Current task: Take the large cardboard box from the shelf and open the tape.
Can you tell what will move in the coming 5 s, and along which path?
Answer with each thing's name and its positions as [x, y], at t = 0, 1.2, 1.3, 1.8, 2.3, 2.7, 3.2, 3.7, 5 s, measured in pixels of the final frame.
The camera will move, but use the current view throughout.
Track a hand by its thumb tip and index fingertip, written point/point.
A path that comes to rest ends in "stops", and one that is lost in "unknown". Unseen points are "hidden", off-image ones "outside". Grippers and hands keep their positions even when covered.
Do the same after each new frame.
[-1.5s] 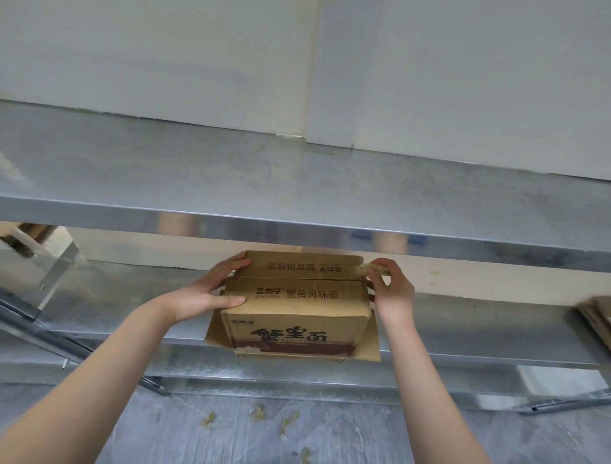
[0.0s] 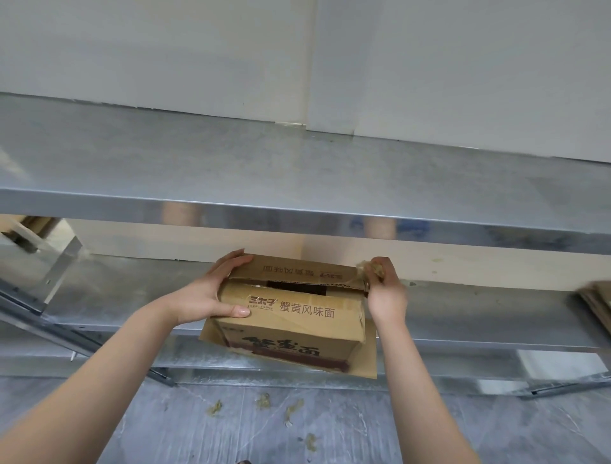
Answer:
crumpled strip of packing tape: [372, 273] [378, 275] [377, 274] [378, 276] [375, 296] [375, 299] [380, 293] [377, 296] [376, 287]
left hand: [251, 312]/[255, 255] [252, 306]/[255, 255] [252, 305]/[255, 254] [255, 304]/[255, 252] [256, 307]/[255, 253] [255, 308]/[256, 255] [257, 308]/[257, 254] [258, 310]/[253, 257] [338, 308]/[349, 285]
right hand: [369, 264]/[370, 265] [368, 268]/[367, 275] [368, 268]/[368, 275] [365, 267]/[369, 271] [373, 275]/[369, 276] [366, 289]/[367, 290] [369, 287]/[369, 286] [361, 302]/[369, 281] [368, 289]/[365, 281]

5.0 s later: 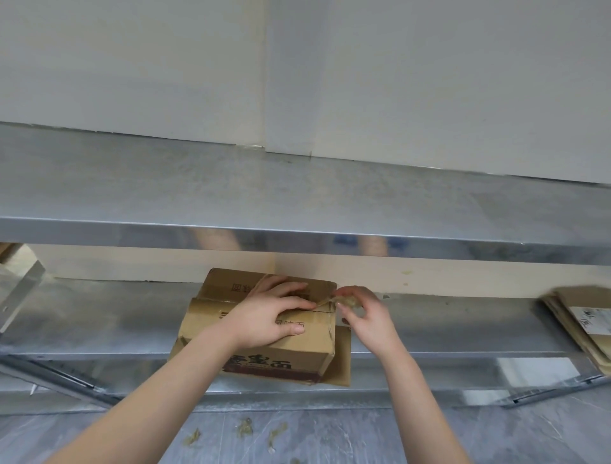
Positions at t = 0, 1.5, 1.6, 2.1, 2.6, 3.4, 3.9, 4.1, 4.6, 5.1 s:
crumpled strip of packing tape: [344, 301] [349, 303] [347, 301] [334, 306] [326, 311] [323, 308] [330, 307] [338, 308] [340, 308] [345, 316]
left hand: [305, 324]/[316, 300] [302, 321]/[303, 289] [290, 322]/[291, 283] [237, 344]/[241, 277] [237, 348]/[236, 279] [240, 336]/[237, 272] stops
right hand: [336, 304]/[333, 296] [339, 300]/[334, 292] [332, 296]/[332, 291] [322, 306]/[319, 299] [308, 308]/[314, 305] [310, 307]/[314, 298] [316, 311]/[319, 302] [319, 306]/[336, 294] [341, 301]/[341, 309] [332, 313]/[341, 317]

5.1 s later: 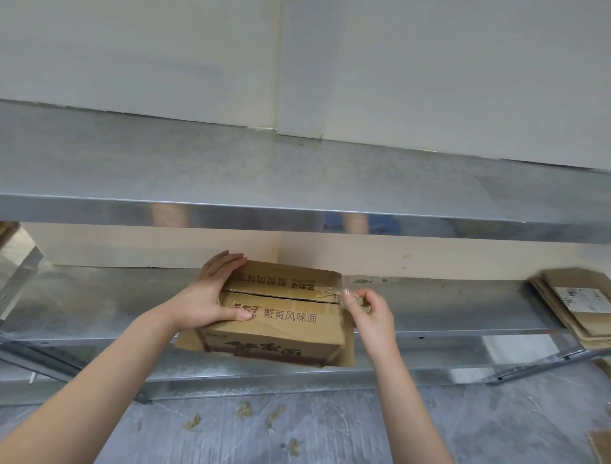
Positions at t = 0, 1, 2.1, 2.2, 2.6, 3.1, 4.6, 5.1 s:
brown printed cardboard box: [273, 312] [271, 319] [269, 344] [270, 342] [271, 343] [270, 328] [271, 302] [269, 301]
crumpled strip of packing tape: [351, 296] [362, 310] [354, 352] [353, 351] [354, 352] [348, 316] [343, 280] [351, 306]
left hand: [253, 314]/[248, 256] [222, 309]/[210, 282] [233, 345]/[221, 319] [235, 342]/[223, 316] [235, 341]/[226, 313] [234, 315]/[220, 286] [235, 279]/[220, 257] [235, 275]/[219, 254]
right hand: [340, 293]/[347, 297] [353, 324]/[357, 291] [342, 319]/[337, 320] [340, 315]/[336, 319] [335, 316]/[338, 322] [355, 287]/[349, 292] [329, 281]/[334, 266] [330, 302]/[335, 304]

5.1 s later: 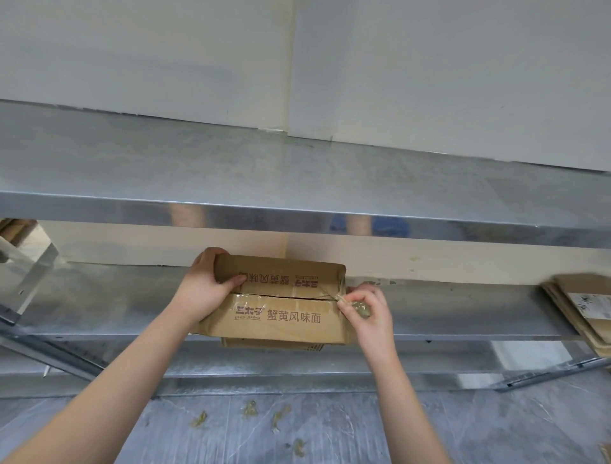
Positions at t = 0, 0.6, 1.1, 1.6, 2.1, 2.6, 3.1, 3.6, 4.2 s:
crumpled strip of packing tape: [358, 307] [358, 300] [352, 305] [347, 310] [351, 307] [338, 294] [327, 291] [323, 280] [270, 273]
left hand: [243, 274]/[227, 253] [247, 271]/[232, 252] [248, 271]/[231, 252] [250, 270]/[233, 251] [253, 270]/[235, 249] [264, 280]/[264, 269] [328, 293]/[324, 258] [324, 283]/[325, 266] [263, 273]/[272, 260]
right hand: [337, 303]/[342, 305] [344, 295]/[348, 296] [347, 290]/[346, 290] [347, 301]/[346, 300] [349, 296]/[350, 293] [329, 300]/[335, 287] [328, 298]/[326, 276] [325, 308]/[335, 258] [326, 301]/[331, 262]

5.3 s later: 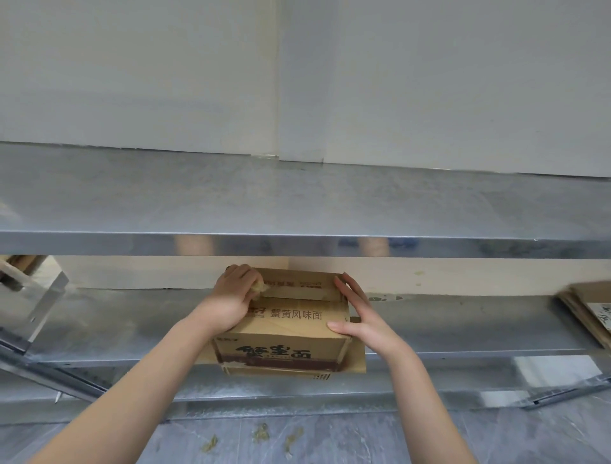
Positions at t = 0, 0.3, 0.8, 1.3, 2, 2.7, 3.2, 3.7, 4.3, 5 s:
crumpled strip of packing tape: [257, 286] [223, 281] [207, 283] [226, 280] [213, 283] [187, 297] [210, 289] [203, 299] [197, 312] outside
left hand: [255, 284]/[260, 283] [215, 280]/[222, 275] [209, 291]/[207, 280] [245, 283]/[240, 258] [231, 283]/[224, 278] [207, 297]/[200, 299] [223, 278]/[217, 291] [204, 286]/[201, 294] [198, 302]/[199, 303] [204, 333]/[212, 302]
right hand: [327, 323]/[332, 279] [329, 325]/[330, 283] [331, 318]/[331, 277] [326, 320]/[328, 278] [328, 319]/[329, 278] [326, 318]/[328, 275] [323, 336]/[329, 275] [327, 332]/[329, 274] [322, 327]/[326, 269] [320, 334]/[327, 273]

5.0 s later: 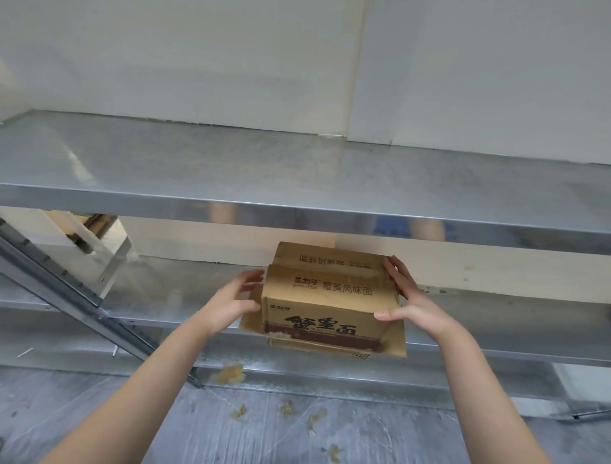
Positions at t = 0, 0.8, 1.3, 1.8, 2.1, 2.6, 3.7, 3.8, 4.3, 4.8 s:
left hand: [261, 304]/[266, 276] [279, 278]/[276, 270] [272, 282]/[273, 276] [284, 305]/[281, 264] [281, 327]/[278, 275] [285, 310]/[288, 265] [301, 275]/[309, 244] [306, 283]/[315, 249] [310, 291]/[313, 263] [259, 276]/[264, 243]
right hand: [373, 316]/[378, 258] [402, 300]/[398, 282] [399, 303]/[393, 284] [397, 313]/[392, 286] [396, 329]/[389, 285] [396, 329]/[389, 278] [372, 288]/[372, 261] [365, 287]/[358, 262] [376, 290]/[373, 266] [422, 287]/[419, 253]

